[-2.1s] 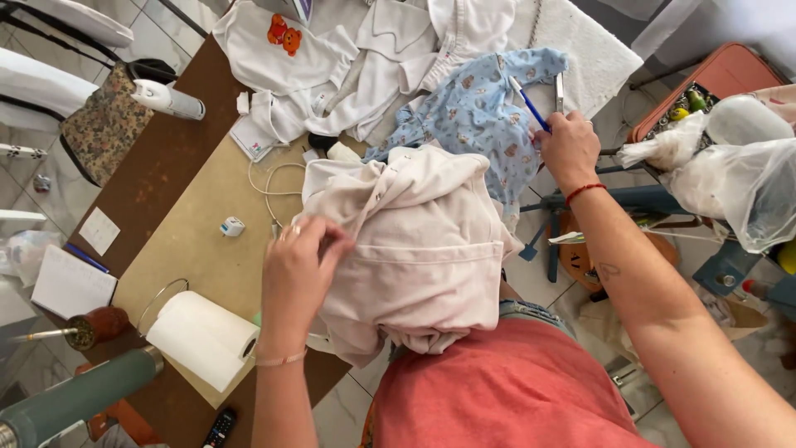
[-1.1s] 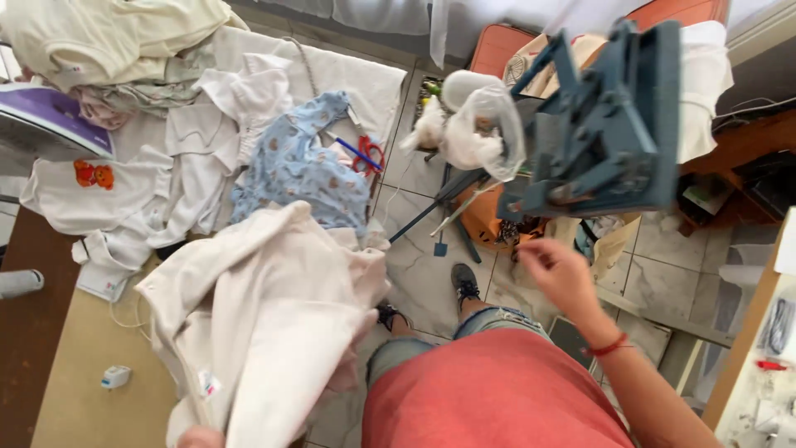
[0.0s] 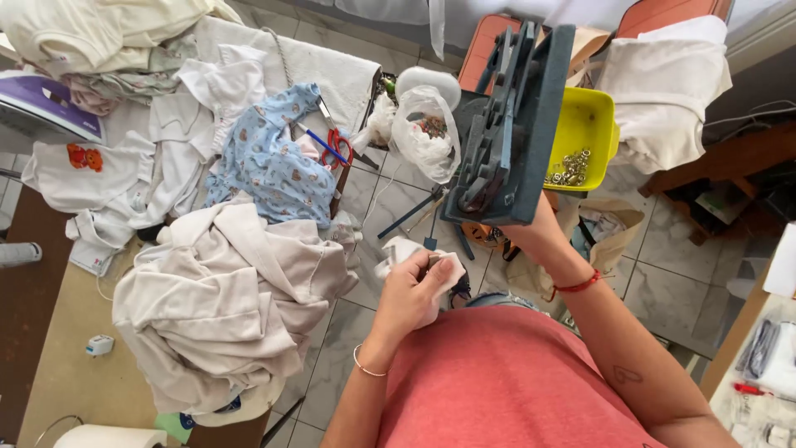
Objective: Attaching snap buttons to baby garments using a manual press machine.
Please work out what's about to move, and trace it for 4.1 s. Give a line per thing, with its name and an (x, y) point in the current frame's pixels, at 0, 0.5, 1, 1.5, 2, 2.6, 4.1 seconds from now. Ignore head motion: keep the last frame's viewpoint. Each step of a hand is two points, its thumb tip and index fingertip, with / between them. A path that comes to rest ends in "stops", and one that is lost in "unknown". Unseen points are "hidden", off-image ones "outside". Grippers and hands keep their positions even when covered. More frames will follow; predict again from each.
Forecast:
off-white baby garment: (425, 268) (439, 263) (446, 261) (440, 263) (441, 263) (437, 263) (434, 259)
left hand: (448, 258)/(447, 269) (441, 250)/(449, 248) (452, 249)/(459, 249) (446, 250)/(453, 247) (445, 252)/(452, 249) (439, 248)/(447, 251) (434, 243)/(442, 246)
right hand: (479, 195)/(477, 187) (490, 196)/(483, 193) (550, 157)/(548, 150) (549, 157)/(549, 148) (559, 149)/(557, 143) (562, 144)/(564, 141) (468, 208)/(470, 212)

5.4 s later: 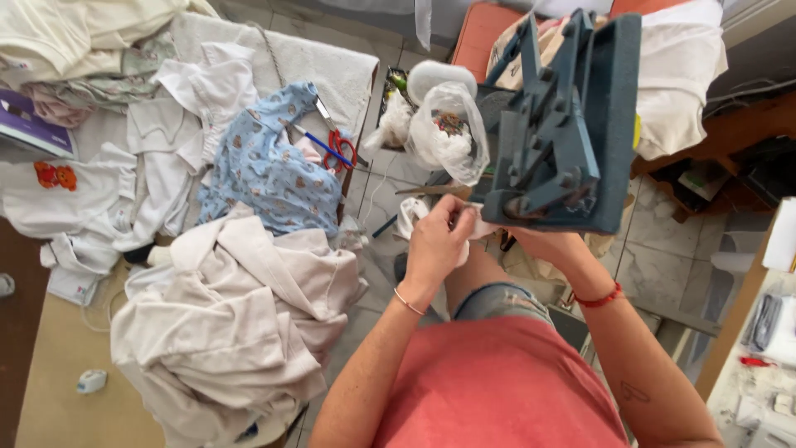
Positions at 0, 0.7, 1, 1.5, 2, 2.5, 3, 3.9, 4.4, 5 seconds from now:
off-white baby garment: (454, 224) (468, 219) (432, 200) (474, 266) (480, 257) (471, 245) (483, 253) (468, 250) (495, 265) (496, 256)
left hand: (472, 212)/(468, 217) (459, 206)/(458, 208) (465, 212)/(464, 212) (481, 257)/(473, 259) (485, 256)/(479, 257) (487, 250)/(485, 248) (491, 252)/(487, 251) (481, 246)/(479, 245) (481, 265)/(482, 260) (486, 246)/(483, 243)
right hand: (515, 217)/(501, 205) (505, 219)/(493, 199) (492, 216)/(491, 199) (535, 145)/(537, 146) (521, 186)/(527, 206) (524, 193)/(515, 183) (580, 155)/(584, 151) (528, 204)/(515, 198) (525, 285)/(518, 272) (505, 245)/(503, 236)

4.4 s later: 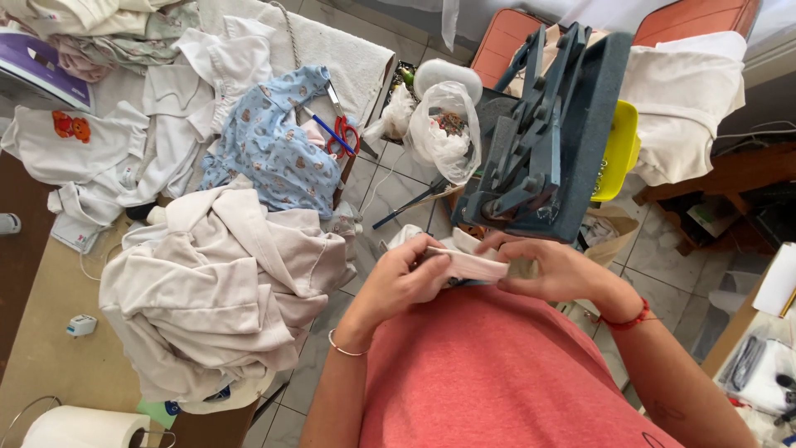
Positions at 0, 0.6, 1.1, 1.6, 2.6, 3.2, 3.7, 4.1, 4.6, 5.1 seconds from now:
off-white baby garment: (463, 261) (468, 254) (461, 232) (438, 201) (411, 206) (471, 250) (463, 241) stops
left hand: (448, 260)/(452, 255) (458, 243)/(456, 240) (453, 210)/(451, 211) (456, 207)/(452, 209) (450, 235)/(456, 234) (461, 253)/(464, 255) (465, 242)/(469, 244) stops
right hand: (489, 284)/(486, 272) (479, 244)/(478, 236) (479, 214)/(478, 197) (472, 214)/(472, 213) (524, 196)/(524, 185) (544, 155)/(544, 151) (550, 163)/(554, 171) (504, 185)/(508, 189) (518, 192)/(523, 193) (566, 161)/(572, 159)

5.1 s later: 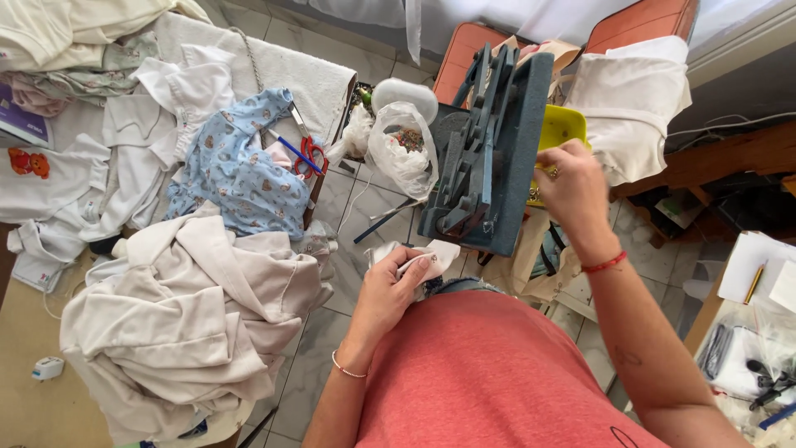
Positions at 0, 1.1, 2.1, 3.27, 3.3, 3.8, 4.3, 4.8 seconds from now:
off-white baby garment: (433, 259) (427, 271) (439, 289) (434, 253) (433, 253) (406, 235) (413, 235) (419, 246)
left hand: (427, 262)/(431, 262) (421, 268)/(427, 268) (425, 290)/(437, 284) (419, 231)/(422, 231) (419, 230)/(421, 230) (418, 230)/(417, 231) (417, 228)/(419, 228) (421, 248)/(421, 241)
right hand: (529, 175)/(535, 172) (459, 208)/(456, 198) (467, 304)/(458, 293) (434, 226)/(436, 207) (433, 226)/(435, 207) (416, 226)/(421, 205) (426, 229)/(430, 206) (468, 223)/(474, 200)

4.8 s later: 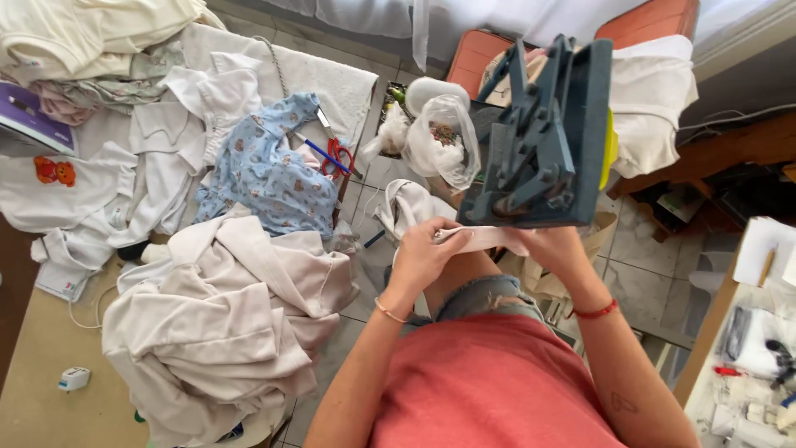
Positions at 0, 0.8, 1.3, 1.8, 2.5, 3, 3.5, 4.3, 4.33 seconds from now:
off-white baby garment: (460, 234) (479, 263) (471, 258) (464, 249) (481, 254) (474, 259) (466, 258) (486, 266) (487, 266)
left hand: (467, 234)/(463, 229) (484, 257)/(481, 254) (472, 249)/(471, 245) (470, 245)/(468, 242) (483, 249)/(480, 246) (477, 251)/(475, 247) (478, 252)/(477, 248) (473, 261)/(480, 255) (466, 262)/(473, 256)
right hand: (506, 211)/(510, 188) (522, 168)/(518, 148) (526, 186)/(513, 170) (488, 216)/(473, 208) (566, 157)/(574, 158) (563, 152)/(579, 157) (531, 210)/(534, 204) (523, 276)/(506, 267) (527, 275)/(514, 264)

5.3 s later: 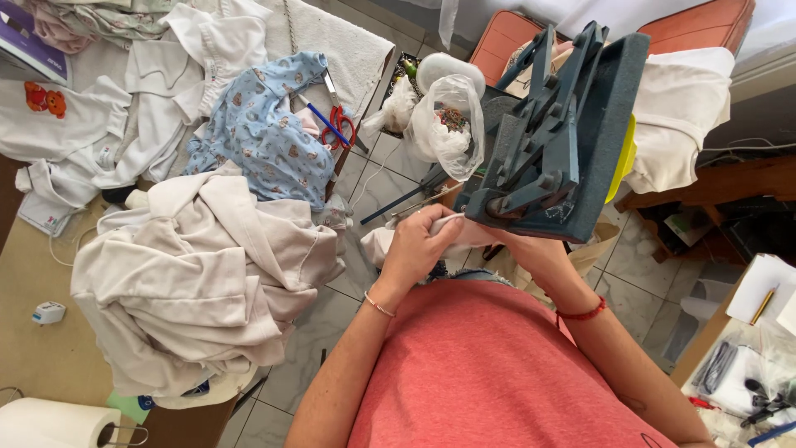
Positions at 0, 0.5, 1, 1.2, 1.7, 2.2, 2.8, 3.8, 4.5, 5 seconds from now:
off-white baby garment: (458, 234) (448, 216) (427, 194) (417, 199) (425, 205) (465, 257) (477, 277) (478, 274) (474, 264) (470, 265)
left hand: (460, 221)/(460, 222) (459, 211)/(456, 212) (457, 211)/(453, 211) (457, 205)/(456, 207) (458, 218)/(459, 219) (450, 251)/(459, 257) (455, 261)/(466, 268) (453, 255)/(462, 266) (454, 250)/(466, 252) (447, 251)/(459, 253)
right hand: (485, 224)/(483, 207) (466, 213)/(466, 199) (469, 221)/(470, 210) (476, 219)/(476, 209) (485, 219)/(494, 194) (549, 162)/(549, 157) (547, 172)/(546, 179) (530, 200)/(530, 182) (534, 203)/(543, 206) (504, 227)/(499, 221)

